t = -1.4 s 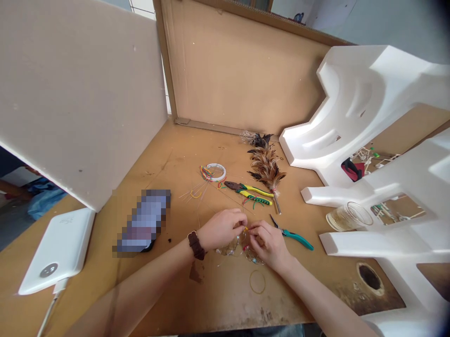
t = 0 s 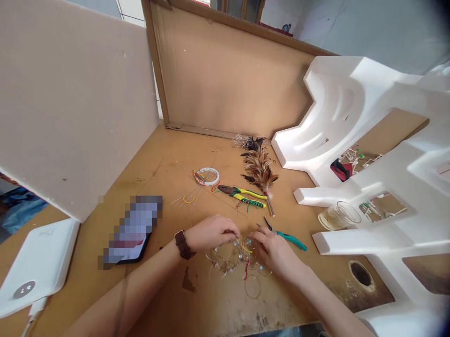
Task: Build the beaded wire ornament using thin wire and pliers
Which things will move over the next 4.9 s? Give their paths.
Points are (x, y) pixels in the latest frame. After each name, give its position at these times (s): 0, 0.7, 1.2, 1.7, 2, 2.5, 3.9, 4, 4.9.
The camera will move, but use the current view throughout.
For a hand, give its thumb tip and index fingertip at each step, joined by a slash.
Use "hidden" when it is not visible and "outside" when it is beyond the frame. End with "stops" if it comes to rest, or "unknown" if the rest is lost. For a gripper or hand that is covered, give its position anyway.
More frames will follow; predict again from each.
short thin wire piece: (240, 203) (240, 203) (240, 203) (240, 203) (244, 202) (252, 200) (245, 229) (243, 231) (242, 234)
left hand: (236, 235)/(239, 240) (239, 240)/(242, 246) (239, 241)/(243, 246) (233, 234)/(233, 239) (236, 240)/(236, 244) (237, 234)/(233, 240) (238, 233)/(239, 236) (237, 234)/(238, 234) (236, 239)/(229, 244)
right hand: (260, 243)/(247, 239) (254, 238)/(246, 243) (253, 237)/(243, 226) (266, 211)/(262, 210) (248, 204)/(243, 204) (254, 197)/(255, 200) (249, 233)/(245, 236) (246, 235)/(243, 239) (248, 237)/(242, 240)

